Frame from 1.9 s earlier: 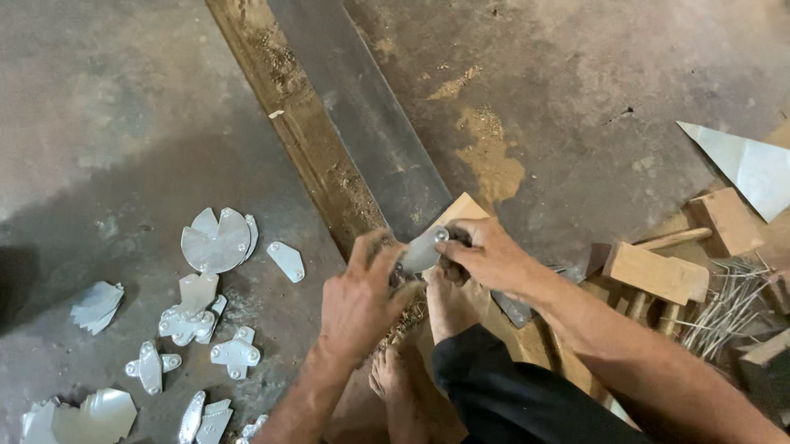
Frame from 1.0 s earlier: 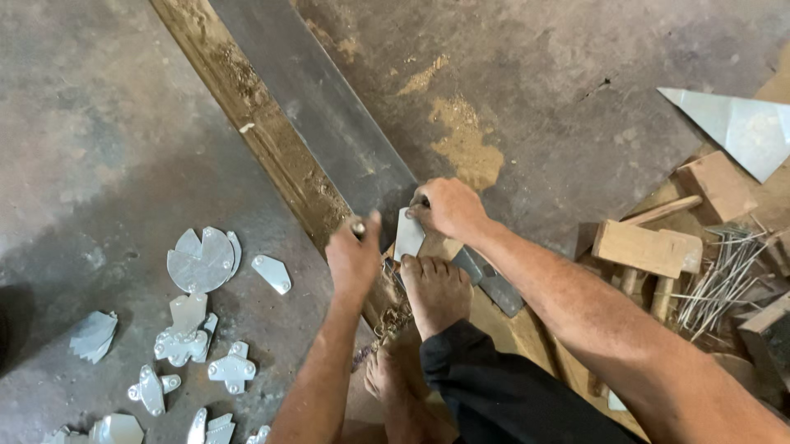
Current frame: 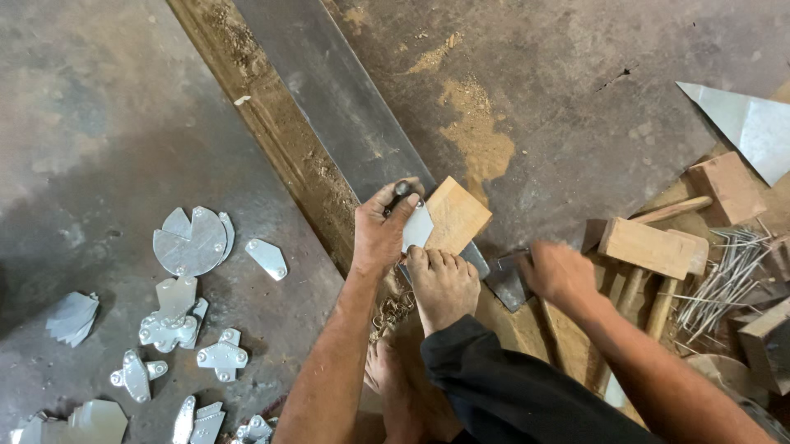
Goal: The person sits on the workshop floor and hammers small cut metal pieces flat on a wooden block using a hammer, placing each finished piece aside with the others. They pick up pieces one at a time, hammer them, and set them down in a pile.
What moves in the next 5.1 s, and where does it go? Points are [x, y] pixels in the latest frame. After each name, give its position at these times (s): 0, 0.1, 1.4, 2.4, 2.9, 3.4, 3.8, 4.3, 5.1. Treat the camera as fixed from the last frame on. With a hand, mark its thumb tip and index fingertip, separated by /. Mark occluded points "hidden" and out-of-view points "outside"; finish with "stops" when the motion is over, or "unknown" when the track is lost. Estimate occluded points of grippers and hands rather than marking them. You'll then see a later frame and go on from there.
steel hammer with wooden handle: [528, 265] [529, 267] [683, 166] [710, 257] [702, 266] [707, 270] [672, 171] [494, 219] [478, 233]
dark metal punch: [402, 190] [400, 187] [418, 202] [423, 209] [426, 214] [427, 216] [426, 220] [407, 204] [406, 193]
left hand: [416, 202]/[416, 186] [413, 199]/[413, 179] [424, 210]/[424, 197] [427, 215]/[428, 201] [429, 224]/[430, 209] [429, 226]/[430, 211] [430, 228]/[429, 212] [413, 214]/[416, 199] [413, 216]/[409, 181]
right hand: [518, 259]/[538, 267] [529, 301]/[552, 305] [545, 238]/[547, 244] [600, 266]/[583, 259] [689, 292]/[663, 312] [614, 282]/[608, 300] [619, 291]/[601, 297] [528, 284]/[535, 271] [516, 282]/[536, 288]

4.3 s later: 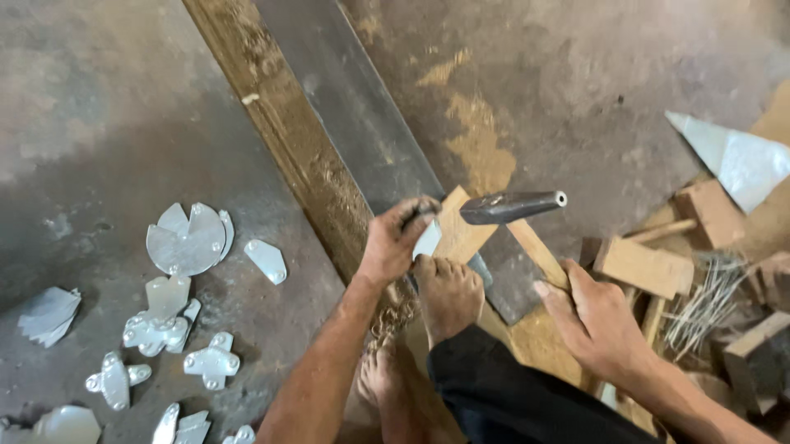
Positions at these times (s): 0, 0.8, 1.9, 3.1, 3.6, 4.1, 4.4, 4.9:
steel hammer with wooden handle: [521, 224] [497, 239] [484, 229] [609, 252] [551, 254] [484, 242] [727, 215] [725, 213]
dark metal punch: [425, 208] [422, 197] [418, 211] [434, 227] [433, 227] [424, 233] [431, 229] [433, 231]
tapered sheet metal piece: [427, 238] [428, 231] [425, 245] [423, 235] [418, 229] [412, 221] stops
left hand: [430, 218]/[434, 204] [428, 221]/[425, 186] [429, 224]/[432, 213] [438, 233]/[438, 219] [435, 235]/[436, 219] [435, 243]/[437, 225] [430, 238]/[434, 220] [429, 242]/[434, 224]
right hand: [549, 291]/[554, 279] [532, 291]/[550, 297] [525, 287]/[530, 291] [540, 281]/[534, 283] [534, 289]/[536, 297] [530, 298]/[528, 282] [582, 304]/[588, 303] [639, 310]/[625, 325]

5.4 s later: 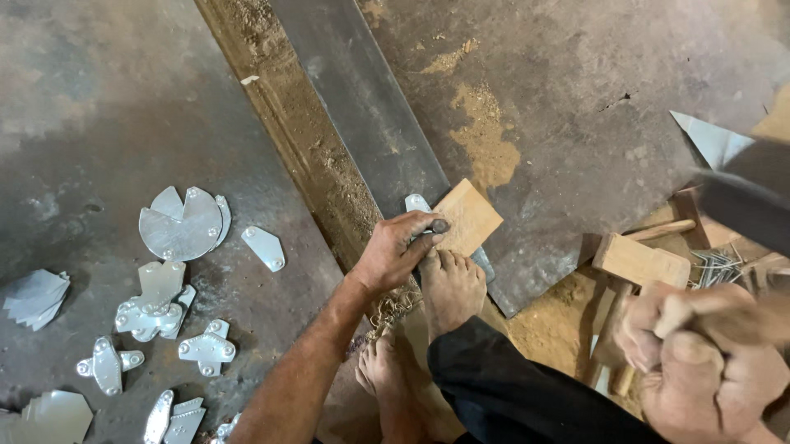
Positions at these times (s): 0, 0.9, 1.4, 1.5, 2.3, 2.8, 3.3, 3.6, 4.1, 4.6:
steel hammer with wooden handle: [753, 247] [542, 216] [481, 229] [525, 211] [532, 280] stops
dark metal punch: [438, 227] [418, 211] [418, 225] [423, 219] [289, 268] [232, 320] [297, 317] [345, 316] [446, 312] [409, 239]
tapered sheet metal piece: [418, 212] [420, 231] [419, 220] [419, 224] hidden hidden [224, 341] stops
tapered sheet metal piece: [263, 248] [263, 248] [263, 248] [263, 248] [263, 248] [263, 248] [264, 241] [266, 233] [464, 319] [434, 225]
left hand: [436, 238]/[442, 222] [429, 223]/[435, 216] [429, 234]/[436, 217] [429, 230]/[433, 215] [299, 278]/[298, 276] [245, 325]/[227, 330] [276, 241]/[247, 241] [280, 242]/[250, 238] [448, 313]/[456, 301] [425, 236]/[421, 219]
right hand: [590, 317]/[589, 304] [567, 299]/[568, 289] [533, 285]/[532, 290] [535, 282]/[534, 291] [452, 324]/[448, 318] [441, 323]/[440, 326] [590, 244]/[584, 246] [602, 241]/[580, 241] [459, 273]/[438, 274] [439, 210]/[437, 200]

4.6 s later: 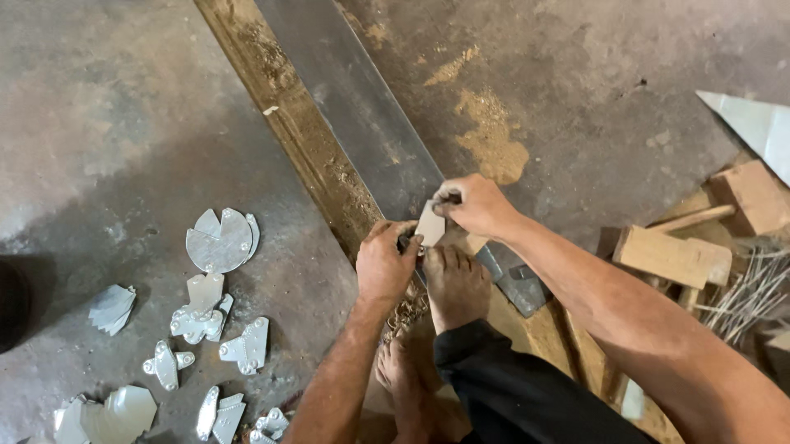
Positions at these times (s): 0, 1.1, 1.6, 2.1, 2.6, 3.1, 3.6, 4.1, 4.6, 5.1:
steel hammer with wooden handle: [565, 314] [565, 314] [549, 266] [533, 184] [507, 180] [596, 183] [612, 217] [520, 228] [473, 222] [488, 226]
dark metal punch: [404, 241] [411, 187] [422, 192] [433, 194] [436, 200] [439, 204] [440, 209] [443, 213] [432, 220] [433, 209]
left hand: [419, 237]/[414, 221] [426, 197]/[428, 185] [431, 202]/[436, 189] [438, 206]/[439, 194] [440, 208]/[442, 199] [441, 212]/[444, 201] [442, 217]/[445, 204] [446, 223]/[448, 208] [447, 223]/[450, 208] [441, 217]/[446, 206]
right hand: [433, 211]/[432, 202] [470, 200]/[459, 190] [569, 302]/[575, 297] [570, 245]/[584, 259] [544, 246]/[552, 250] [567, 261]/[570, 269] [563, 267]/[561, 266] [530, 266]/[541, 286] [517, 278]/[526, 283] [529, 280]/[538, 268]

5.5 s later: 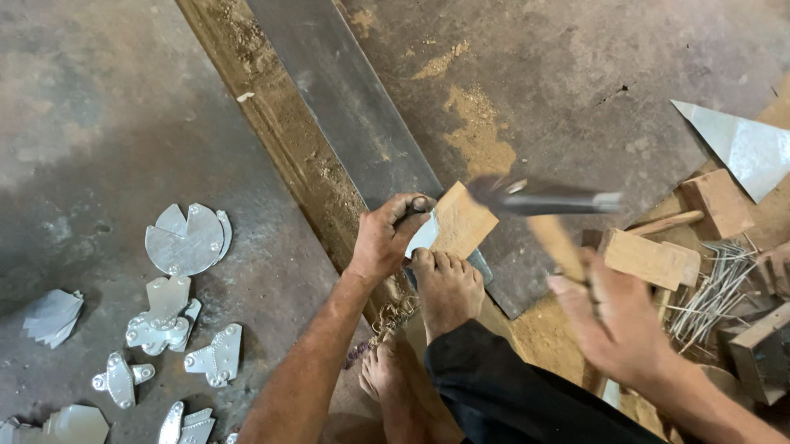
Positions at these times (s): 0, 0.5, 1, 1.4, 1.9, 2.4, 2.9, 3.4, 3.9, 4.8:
steel hammer with wooden handle: [547, 215] [488, 231] [446, 245] [443, 246] [522, 204] [478, 225] [465, 230] [476, 231] [481, 234] [481, 240]
dark metal punch: [418, 205] [406, 196] [392, 203] [412, 193] [424, 213] [424, 225] [419, 230] [416, 235] stops
tapered sheet metal piece: [422, 236] [421, 230] [411, 230] [415, 238] [419, 237] [414, 225] [413, 220] stops
left hand: [426, 215]/[427, 201] [425, 216]/[419, 196] [406, 206]/[394, 204] [418, 209]/[426, 199] [430, 223]/[430, 206] [433, 229]/[430, 212] [432, 233]/[432, 214] [436, 238]/[434, 220] [432, 242]/[433, 223] [432, 249]/[433, 229]
right hand: [564, 283]/[556, 285] [515, 281]/[530, 283] [493, 288]/[509, 284] [490, 293]/[510, 290] [552, 279]/[555, 282] [516, 289]/[528, 291] [514, 289]/[533, 288] [520, 296]/[535, 307] [526, 301]/[540, 303] [522, 305]/[532, 290]

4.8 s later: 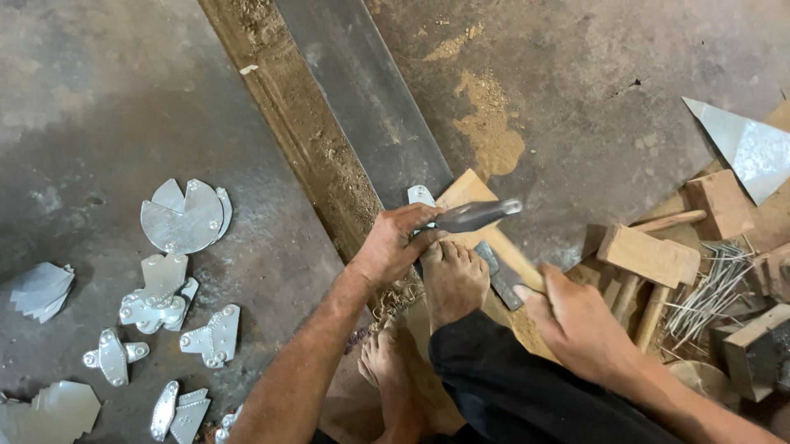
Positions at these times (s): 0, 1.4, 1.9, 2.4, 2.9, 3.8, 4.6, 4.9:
steel hammer with wooden handle: [486, 229] [660, 313] [540, 243] [513, 272] stops
flat wooden block: [469, 210] [469, 210] [469, 210] [451, 213] [494, 210] stops
dark metal punch: [426, 227] [429, 210] [396, 189] hidden hidden hidden hidden hidden
tapered sheet metal piece: [421, 202] [423, 216] [430, 211] [335, 265] [229, 324] [229, 324] hidden hidden
left hand: [443, 235]/[444, 215] [432, 223]/[435, 212] [409, 218]/[420, 201] [413, 202]/[432, 190] [257, 243]/[248, 232] [467, 368]/[461, 351] [531, 351]/[523, 335] [525, 394]/[519, 377]
right hand: [533, 294]/[543, 281] [636, 315]/[623, 310] [539, 262]/[535, 281] [494, 208]/[492, 203] [579, 254]/[579, 251] [619, 427]/[626, 418] outside outside

